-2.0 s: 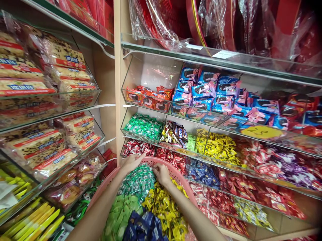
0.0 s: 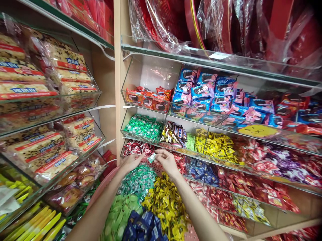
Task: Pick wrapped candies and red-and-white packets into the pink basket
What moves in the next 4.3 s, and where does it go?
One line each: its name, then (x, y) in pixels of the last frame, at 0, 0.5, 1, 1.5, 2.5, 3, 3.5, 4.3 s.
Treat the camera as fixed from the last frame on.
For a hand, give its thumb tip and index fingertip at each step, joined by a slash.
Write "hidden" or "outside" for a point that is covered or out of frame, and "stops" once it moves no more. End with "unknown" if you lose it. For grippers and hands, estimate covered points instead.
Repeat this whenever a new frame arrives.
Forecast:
green wrapped candy: (151, 158) (156, 173) (157, 174) (156, 173) hidden hidden hidden hidden
right hand: (156, 156)/(155, 152) (157, 167)/(157, 167) (156, 168)/(156, 168) (156, 167)/(155, 166) (150, 147)/(151, 147) (148, 132)/(148, 130) unknown

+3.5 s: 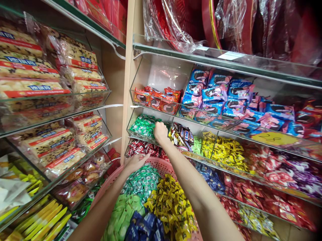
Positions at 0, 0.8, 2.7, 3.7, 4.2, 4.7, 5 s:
pink plastic basket: (145, 210) (145, 211) (144, 207) (142, 196) (141, 199) (140, 199) (142, 203)
green wrapped candy: hidden hidden hidden hidden hidden (155, 128) (152, 150)

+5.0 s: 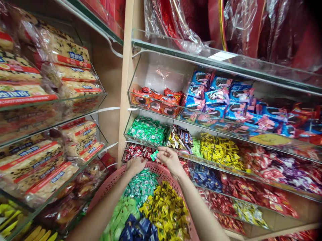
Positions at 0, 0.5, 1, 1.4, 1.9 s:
green wrapped candy: (154, 155) (158, 173) (157, 173) (155, 172) hidden
right hand: (158, 154)/(158, 149) (162, 172)/(161, 172) (161, 173)/(158, 172) (159, 174)/(156, 173) (153, 136)/(151, 134)

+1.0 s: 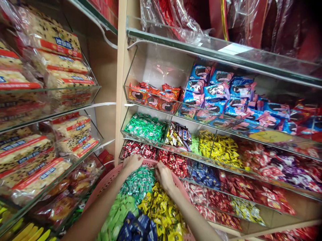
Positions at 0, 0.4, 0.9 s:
right hand: (158, 170)/(155, 170) (157, 171)/(153, 170) (150, 133)/(148, 131)

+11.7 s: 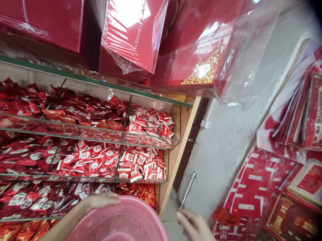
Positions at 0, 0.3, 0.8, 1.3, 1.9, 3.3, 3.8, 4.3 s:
pink plastic basket: (121, 225) (120, 220) (114, 220) (108, 232) outside (95, 235) (92, 237) outside
red-and-white packet: hidden hidden (162, 130) (162, 131) (98, 236) outside stops
red-and-white packet: hidden hidden hidden hidden hidden (145, 120) (140, 119) (101, 214)
left hand: (122, 201)/(124, 207) (122, 198)/(123, 204) (119, 198)/(120, 204) (118, 199)/(119, 205) (107, 204)/(113, 206) (97, 208)/(103, 210) (95, 205)/(101, 209) (99, 203)/(104, 206)
right hand: (179, 206)/(175, 204) (173, 141)/(166, 132) (167, 134)/(165, 121) (167, 134)/(172, 125) (102, 235)/(110, 225) (139, 127)/(143, 116) (139, 124)/(146, 115) (107, 225)/(111, 208)

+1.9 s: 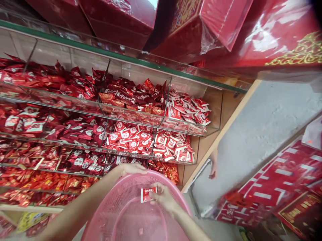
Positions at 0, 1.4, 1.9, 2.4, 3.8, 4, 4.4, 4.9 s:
pink plastic basket: (138, 214) (141, 193) (140, 193) (139, 203) (140, 210) (140, 211) (139, 214) (138, 218)
red-and-white packet: (148, 194) (142, 219) stops
red-and-white packet: hidden (188, 104) (181, 103) (152, 180) (145, 213) (145, 213) (143, 211) (151, 210)
left hand: (146, 174)/(150, 176) (139, 175)/(143, 177) (138, 173)/(141, 176) (141, 172)/(143, 175) (145, 185)/(146, 188) stops
right hand: (149, 194)/(150, 188) (182, 111)/(185, 99) (180, 108)/(186, 99) (157, 189)/(158, 177) (147, 224)/(145, 204) (147, 223)/(146, 204) (144, 218)/(145, 208) (153, 207)/(152, 197)

